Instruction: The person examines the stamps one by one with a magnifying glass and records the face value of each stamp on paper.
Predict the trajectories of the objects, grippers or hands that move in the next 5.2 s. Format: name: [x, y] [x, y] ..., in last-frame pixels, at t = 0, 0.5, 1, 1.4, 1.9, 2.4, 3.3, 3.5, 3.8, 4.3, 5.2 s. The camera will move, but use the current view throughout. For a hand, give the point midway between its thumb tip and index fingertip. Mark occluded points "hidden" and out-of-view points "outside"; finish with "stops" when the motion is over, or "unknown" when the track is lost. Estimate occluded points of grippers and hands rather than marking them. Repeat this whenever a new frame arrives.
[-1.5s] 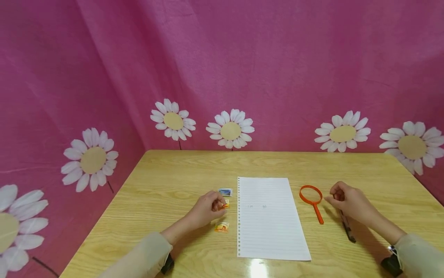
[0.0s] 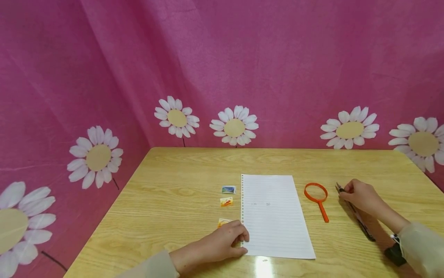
black ballpoint pen: [356, 214] [357, 214] [356, 215] [345, 198] [352, 177] [349, 186] [319, 193] [314, 193] [309, 192] stops
right hand: [341, 190] [343, 188] [350, 196] [339, 188] [324, 184] [318, 186] [297, 197] [293, 198] [290, 198] stops

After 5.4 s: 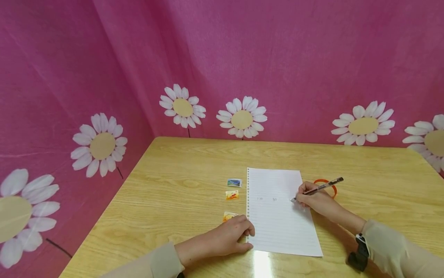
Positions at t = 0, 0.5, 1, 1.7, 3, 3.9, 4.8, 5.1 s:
black ballpoint pen: [318, 188] [320, 190] [320, 190] [320, 190] [324, 193] [326, 193] [346, 195] [354, 195]
right hand: [297, 194] [298, 194] [298, 194] [299, 194] [300, 194] [300, 192] [316, 192] [324, 191]

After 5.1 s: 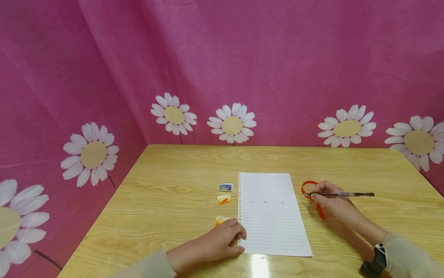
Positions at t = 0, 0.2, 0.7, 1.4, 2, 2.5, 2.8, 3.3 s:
black ballpoint pen: [339, 195] [346, 195] [361, 195] [376, 191] [375, 195] [371, 198] [343, 202] hidden
right hand: [311, 191] [316, 191] [329, 189] [343, 181] [342, 182] [348, 183] [349, 183] unknown

